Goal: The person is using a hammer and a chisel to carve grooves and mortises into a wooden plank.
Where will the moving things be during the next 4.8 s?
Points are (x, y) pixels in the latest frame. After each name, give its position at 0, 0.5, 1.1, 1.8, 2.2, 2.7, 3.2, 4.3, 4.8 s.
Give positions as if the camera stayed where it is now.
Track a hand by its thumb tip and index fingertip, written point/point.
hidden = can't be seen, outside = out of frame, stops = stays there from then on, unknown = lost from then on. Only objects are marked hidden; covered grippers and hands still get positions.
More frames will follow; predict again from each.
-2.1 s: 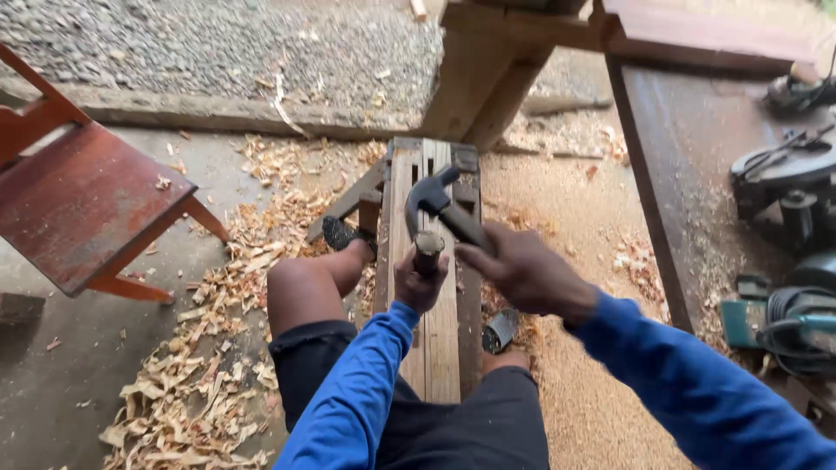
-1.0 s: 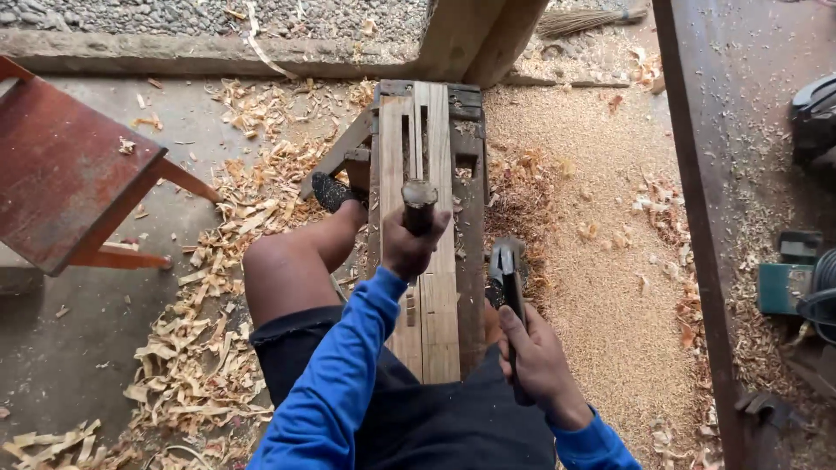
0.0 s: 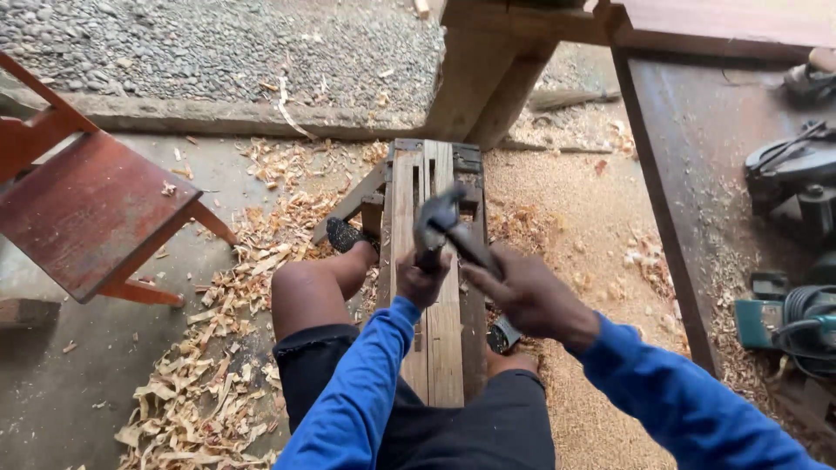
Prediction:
claw hammer: (460, 235) (455, 233) (520, 193) (426, 209) (440, 214) (536, 316) (538, 369) (525, 362) (510, 349)
narrow chisel with wooden handle: (427, 257) (422, 248) (414, 220) (416, 235) (421, 238) (417, 277) (421, 353) (445, 371) (442, 370)
left hand: (448, 255)/(437, 246) (443, 241)/(430, 238) (434, 223)/(425, 231) (434, 240)/(430, 249) (440, 249)/(434, 254) (448, 295)/(433, 278) (432, 354)/(436, 345) (472, 389)/(467, 373) (457, 382)/(467, 372)
right hand: (475, 263)/(485, 255) (459, 261)/(475, 270) (517, 224)/(513, 235) (439, 195)/(454, 206) (450, 214)/(463, 222) (533, 326)/(526, 344) (530, 373)/(523, 391) (523, 376)/(512, 390) (507, 386)/(501, 379)

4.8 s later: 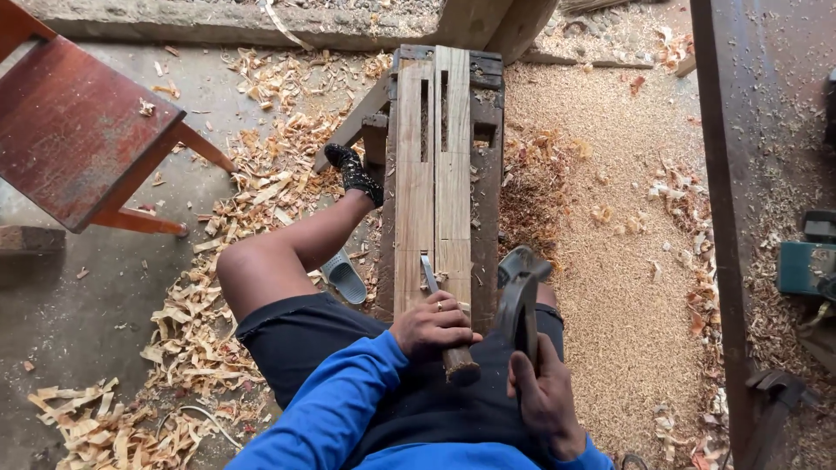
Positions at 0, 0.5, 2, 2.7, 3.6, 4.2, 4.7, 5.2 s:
claw hammer: (522, 313) (462, 387) (529, 366) (531, 347) (504, 131) (576, 268) (548, 334) (537, 334)
narrow chisel with wooden handle: (448, 332) (436, 322) (444, 259) (430, 189) (455, 163) (402, 177) (416, 219) (427, 220)
left hand: (463, 345)/(474, 336) (464, 321)/(452, 318) (458, 249)/(454, 241) (462, 188)/(449, 187) (477, 167)/(469, 161) (425, 162)/(427, 165) (442, 217)/(435, 217) (468, 228)/(450, 220)
right hand: (516, 352)/(511, 343) (475, 418)/(481, 388) (507, 392)/(516, 390) (517, 358)/(514, 377) (502, 155)/(516, 178) (573, 278)/(555, 294) (548, 339)/(534, 357) (536, 338)/(523, 357)

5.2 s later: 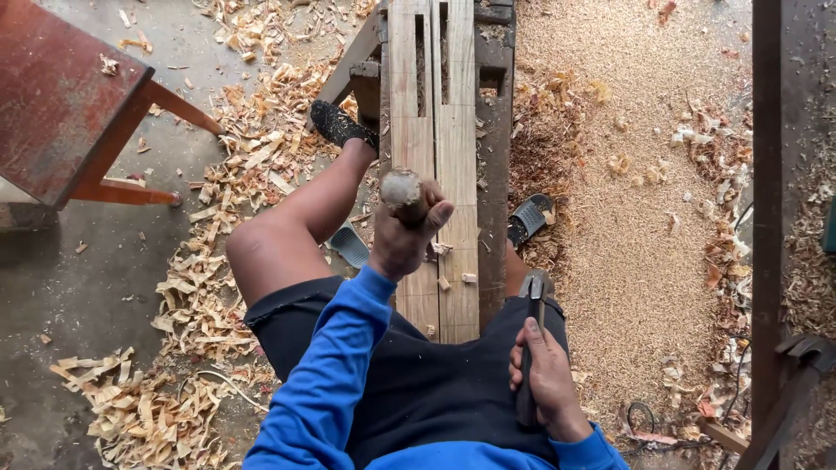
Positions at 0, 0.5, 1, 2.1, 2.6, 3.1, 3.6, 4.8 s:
claw hammer: (533, 317) (529, 321) (525, 319) (532, 295) (722, 245) (597, 171) (484, 241) (558, 340)
narrow chisel with wooden handle: (408, 206) (418, 211) (421, 214) (430, 225) (443, 214) (445, 212) (444, 223) (417, 212)
left hand: (454, 214)/(433, 204) (459, 209)/(445, 205) (463, 211)/(447, 205) (466, 216)/(449, 207) (474, 213)/(460, 201) (480, 218)/(460, 211) (468, 221)/(466, 205) (462, 179)/(442, 172)
right hand: (532, 323)/(519, 341) (528, 326)/(514, 344) (525, 326)/(511, 346) (531, 311)/(519, 325) (622, 255)/(594, 236) (588, 256)/(576, 246) (489, 285)/(499, 276) (558, 344)/(546, 367)

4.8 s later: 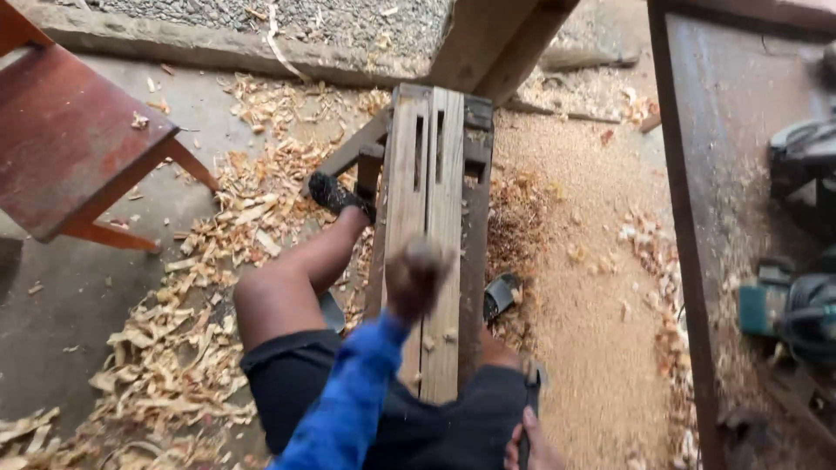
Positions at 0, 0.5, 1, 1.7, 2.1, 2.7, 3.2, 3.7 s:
claw hammer: (532, 402) (529, 386) (546, 408) (552, 424) (545, 406) (548, 415) (546, 412) (592, 256)
narrow chisel with wooden handle: (418, 268) (420, 246) (449, 330) (442, 328) (440, 327) (439, 329) (437, 324) (427, 274)
left hand: (459, 243)/(442, 236) (464, 265)/(417, 221) (485, 345)/(475, 334) (473, 347)/(471, 336) (473, 348)/(469, 338) (471, 350)/(469, 342) (464, 338)/(463, 328) (447, 287)/(443, 268)
right hand: (531, 405)/(520, 429) (532, 398)/(515, 420) (549, 423)/(529, 435) (553, 441)/(530, 444) (548, 422)/(522, 431) (554, 429)/(533, 441) (552, 422)/(532, 439) (559, 295)/(540, 287)

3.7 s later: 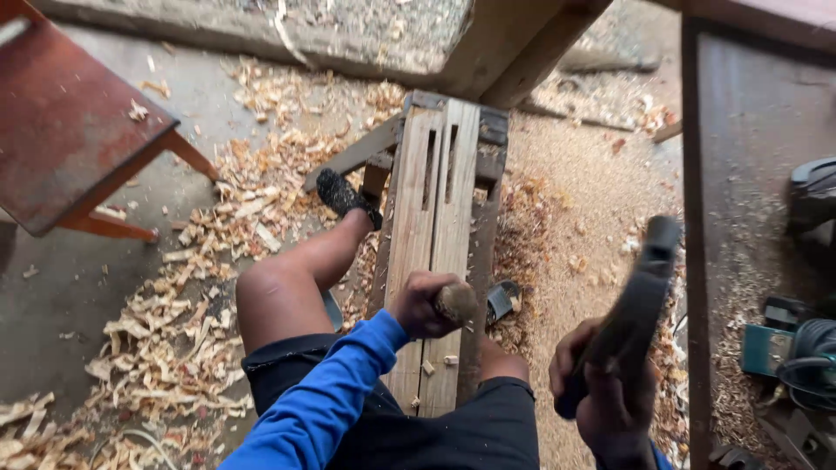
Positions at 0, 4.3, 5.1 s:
claw hammer: (634, 320) (582, 382) (503, 284)
narrow chisel with wooden handle: (447, 305) (524, 381) hidden
left hand: (467, 322)/(464, 301) (567, 399)/(554, 381) unknown
right hand: (597, 360)/(571, 340) (560, 423)/(554, 438) (488, 295)/(505, 294)

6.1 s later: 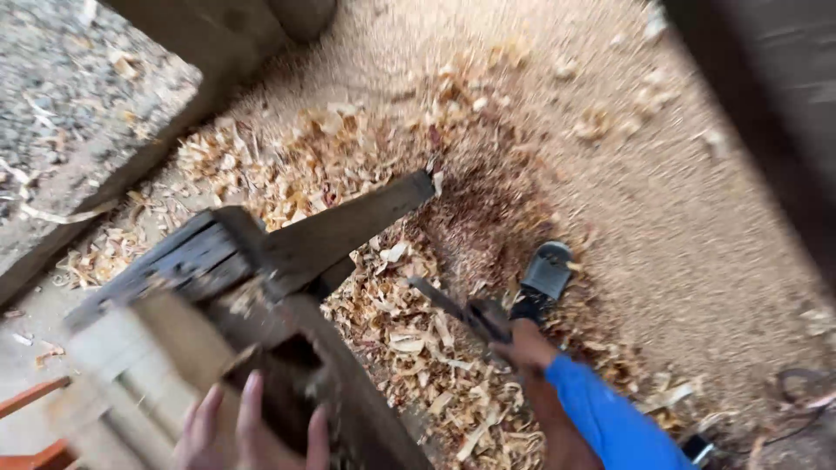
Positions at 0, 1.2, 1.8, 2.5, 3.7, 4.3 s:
claw hammer: (489, 324) outside outside outside hidden outside
wide chisel with thick wooden handle: (455, 309) hidden hidden hidden outside outside
left hand: (312, 405)/(241, 390) outside outside outside outside outside
right hand: (493, 348)/(510, 337) outside outside outside unknown

